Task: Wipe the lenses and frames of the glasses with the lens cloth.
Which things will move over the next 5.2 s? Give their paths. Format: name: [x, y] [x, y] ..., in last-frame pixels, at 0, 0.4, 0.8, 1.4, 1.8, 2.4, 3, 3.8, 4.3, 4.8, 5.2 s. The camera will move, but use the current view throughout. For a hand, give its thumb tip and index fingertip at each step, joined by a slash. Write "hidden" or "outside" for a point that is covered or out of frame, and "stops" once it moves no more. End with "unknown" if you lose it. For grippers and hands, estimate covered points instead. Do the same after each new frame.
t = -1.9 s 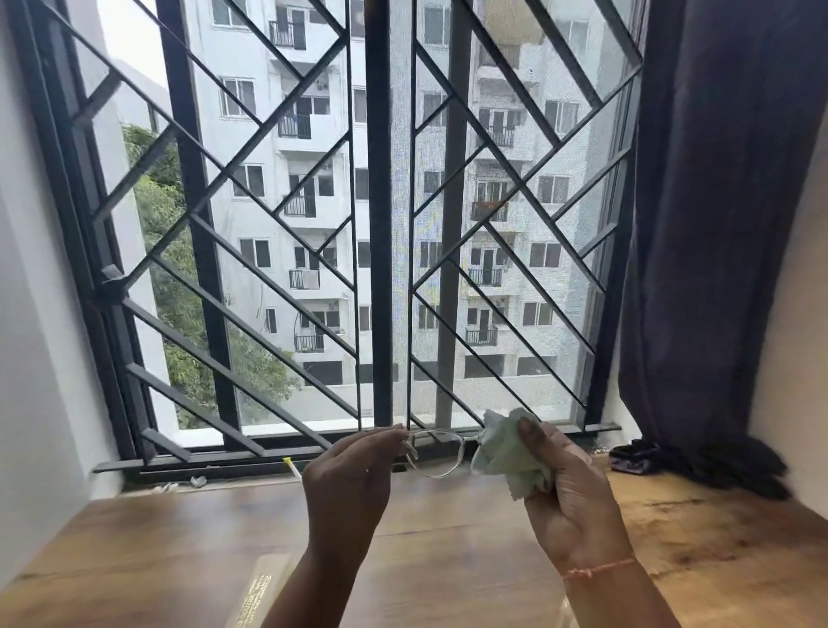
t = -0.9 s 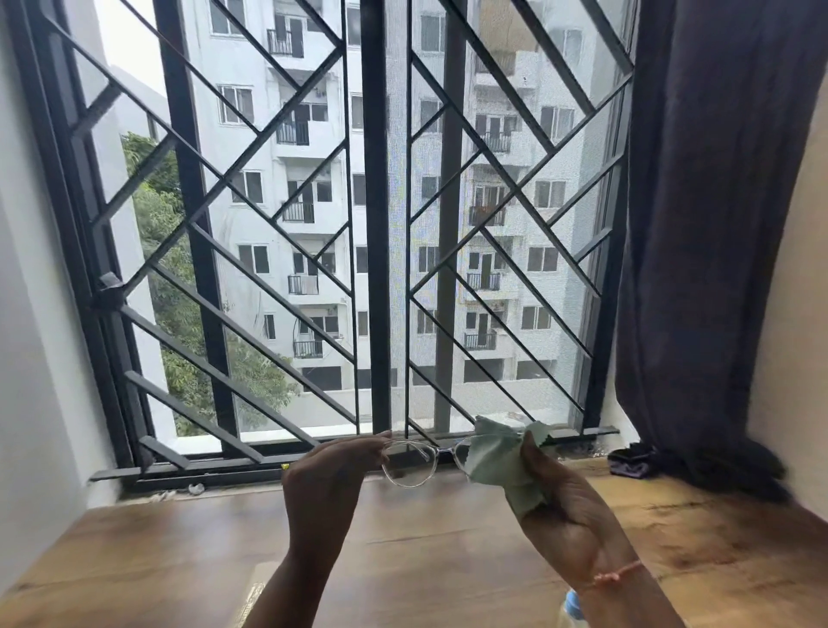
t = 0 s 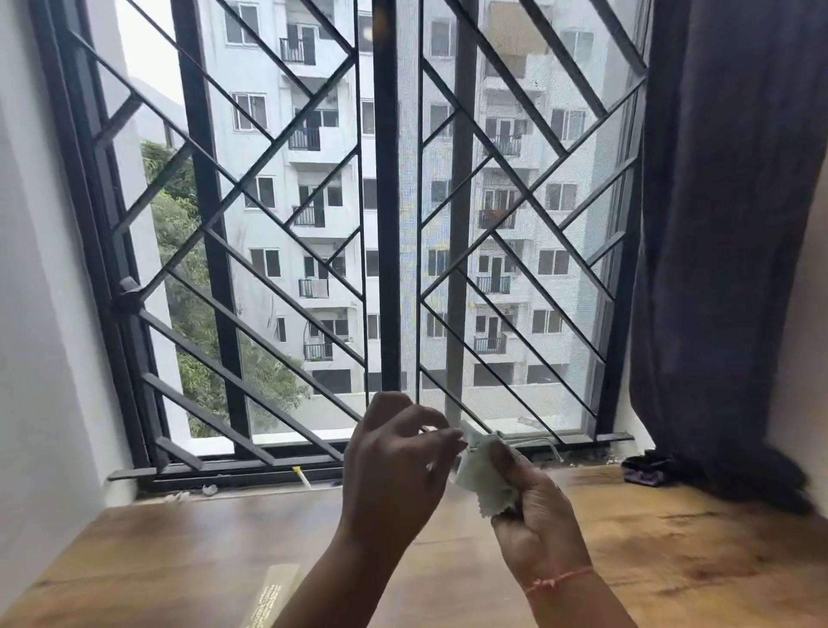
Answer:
clear-framed glasses: [468, 440] [474, 441] [476, 426] [457, 436] [444, 438] [424, 432] [434, 438] [450, 455] [455, 461] [452, 468] [448, 464]
pale green lens cloth: [484, 475] [485, 474] [478, 474] [502, 453] [522, 441] [544, 446] [536, 455] [513, 460] [532, 439] [548, 410] [544, 388]
left hand: [460, 432]/[455, 438] [467, 446]/[462, 447] [464, 451]/[453, 457] [452, 448]/[443, 450] [435, 441]/[430, 443] [405, 435]/[403, 435] [376, 419]/[372, 416] [383, 438]/[391, 422] [402, 440]/[398, 420] [402, 442]/[398, 425] [395, 439]/[393, 422]
right hand: [492, 448]/[480, 437] [484, 442]/[480, 428] [477, 448]/[481, 429] [513, 432]/[500, 415] [563, 434]/[514, 404] [576, 446]/[561, 423] [531, 453]/[568, 417] [507, 451]/[548, 401] [532, 440]/[566, 387] [548, 406]/[600, 353] [541, 387]/[608, 327]

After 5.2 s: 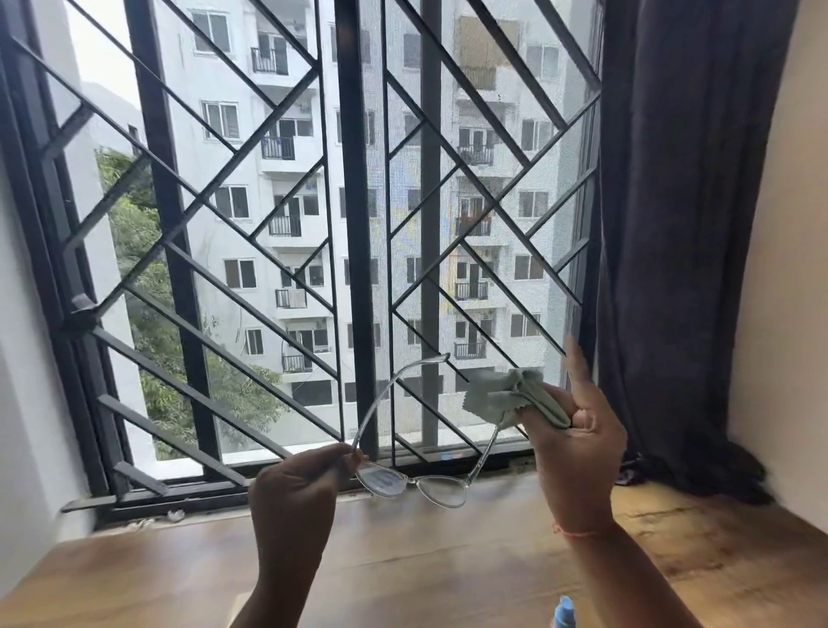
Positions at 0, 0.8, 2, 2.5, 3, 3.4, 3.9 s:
clear-framed glasses: [413, 479] [400, 492] [401, 503] [381, 473] [372, 433] [385, 436] [377, 438]
pale green lens cloth: [507, 398] [477, 436] [486, 418] [499, 387] [484, 413] [447, 408] [470, 444]
left hand: [359, 456]/[357, 439] [344, 472]/[349, 462] [337, 469]/[348, 460] [331, 447]/[336, 434] [345, 438]/[358, 435] [364, 445]/[369, 437] [350, 443]/[358, 436]
right hand: [504, 397]/[566, 335] [482, 432]/[497, 351] [504, 417]/[499, 327] [504, 383]/[508, 320] [501, 402]/[484, 380] [448, 425]/[429, 405] [476, 429]/[471, 413]

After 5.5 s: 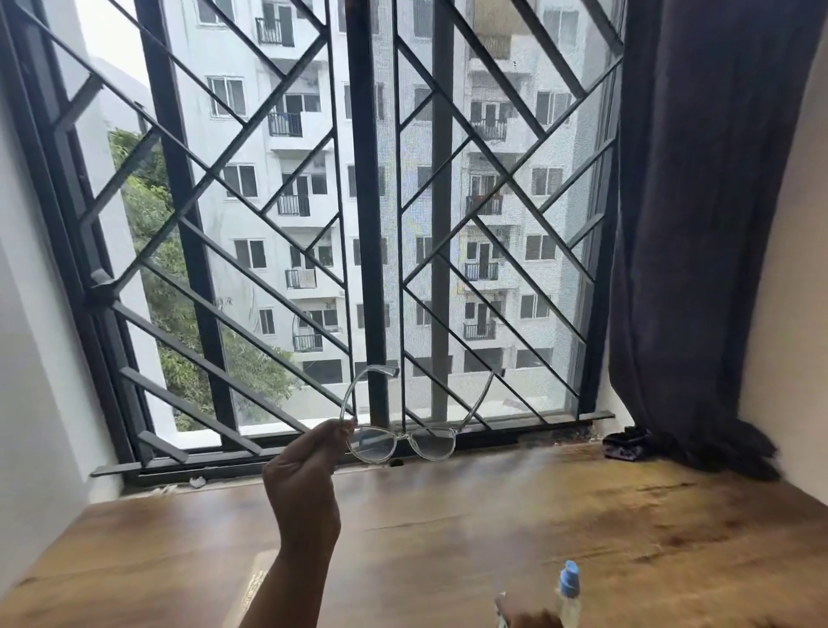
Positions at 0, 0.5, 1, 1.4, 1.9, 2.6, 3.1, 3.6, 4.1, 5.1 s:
clear-framed glasses: hidden hidden hidden [405, 437] [407, 441] [416, 437] [420, 432] [414, 433] [423, 432] [419, 425]

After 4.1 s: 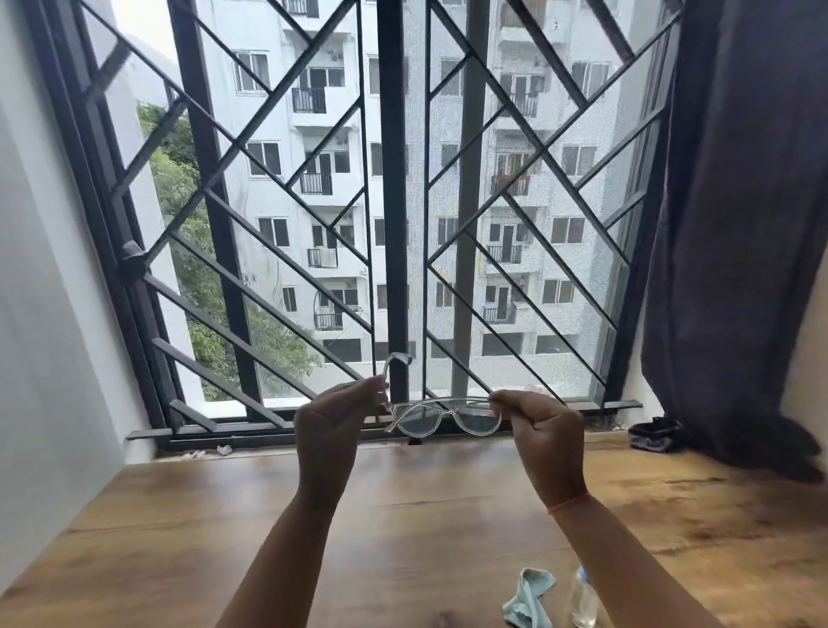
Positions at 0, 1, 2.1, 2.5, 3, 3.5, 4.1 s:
clear-framed glasses: [448, 413] [444, 405] [462, 412] [425, 387] [406, 383] [413, 389] [431, 389]
left hand: [380, 396]/[382, 373] [401, 399]/[415, 399] [441, 422]/[450, 418] [409, 369]/[413, 360] [386, 374]/[381, 373] [394, 378]/[392, 377] [418, 398]/[415, 380]
right hand: [496, 404]/[492, 393] [501, 398]/[489, 391] [492, 404]/[474, 390] [505, 378]/[501, 338] [484, 396]/[490, 368] [484, 392]/[482, 374] [509, 383]/[500, 374]

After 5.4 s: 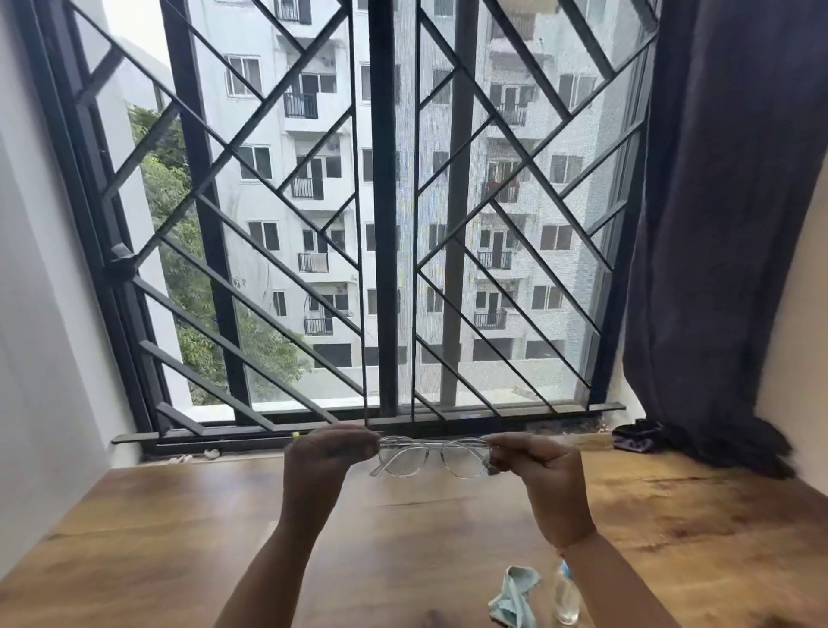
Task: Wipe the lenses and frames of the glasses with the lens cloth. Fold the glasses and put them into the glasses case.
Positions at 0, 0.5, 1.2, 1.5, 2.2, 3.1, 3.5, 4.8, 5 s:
clear-framed glasses: [433, 453] [427, 529] [426, 539] [420, 541] [418, 589] [419, 615] [420, 616] [413, 621] [413, 621]
left hand: [374, 458]/[378, 437] [369, 537]/[377, 517] [368, 543]/[375, 522] [362, 544]/[370, 522] [360, 596]/[371, 570] [363, 616]/[375, 597] [364, 618]/[376, 601] [363, 612]/[367, 595] [333, 575]/[322, 566]
right hand: [496, 458]/[489, 444] [486, 532]/[478, 508] [484, 544]/[475, 524] [478, 542]/[471, 525] [483, 596]/[466, 576] [491, 617]/[465, 598] [490, 619]/[465, 600] [482, 600]/[459, 587] [444, 559]/[425, 549]

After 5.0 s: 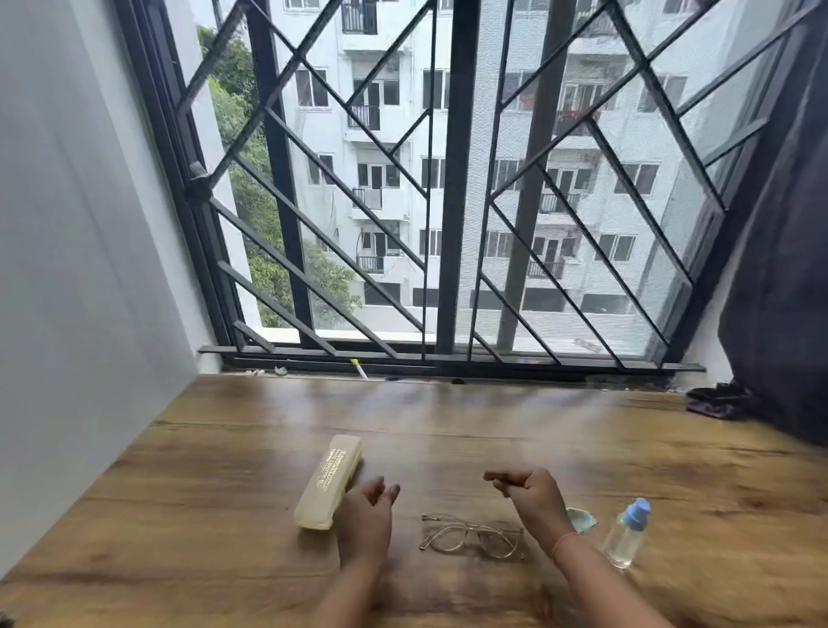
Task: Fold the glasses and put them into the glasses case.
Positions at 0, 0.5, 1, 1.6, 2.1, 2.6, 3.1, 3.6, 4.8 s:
translucent cream glasses case: [327, 482] [327, 482] [325, 482] [420, 461] [471, 471] [467, 471] [466, 476] stops
left hand: [392, 486]/[382, 477] [264, 478]/[293, 496] [256, 508]/[309, 510] [348, 437]/[378, 471] [398, 426]/[421, 469] [422, 503]/[447, 476] [426, 504]/[434, 463] [433, 501]/[440, 457] [431, 497]/[421, 465]
right hand: [495, 488]/[478, 477] [366, 422]/[367, 446] [361, 410]/[355, 444] [476, 414]/[464, 459] [533, 444]/[517, 487] [507, 486]/[508, 456] [507, 492]/[496, 458] [503, 480]/[499, 464] [501, 539]/[497, 520]

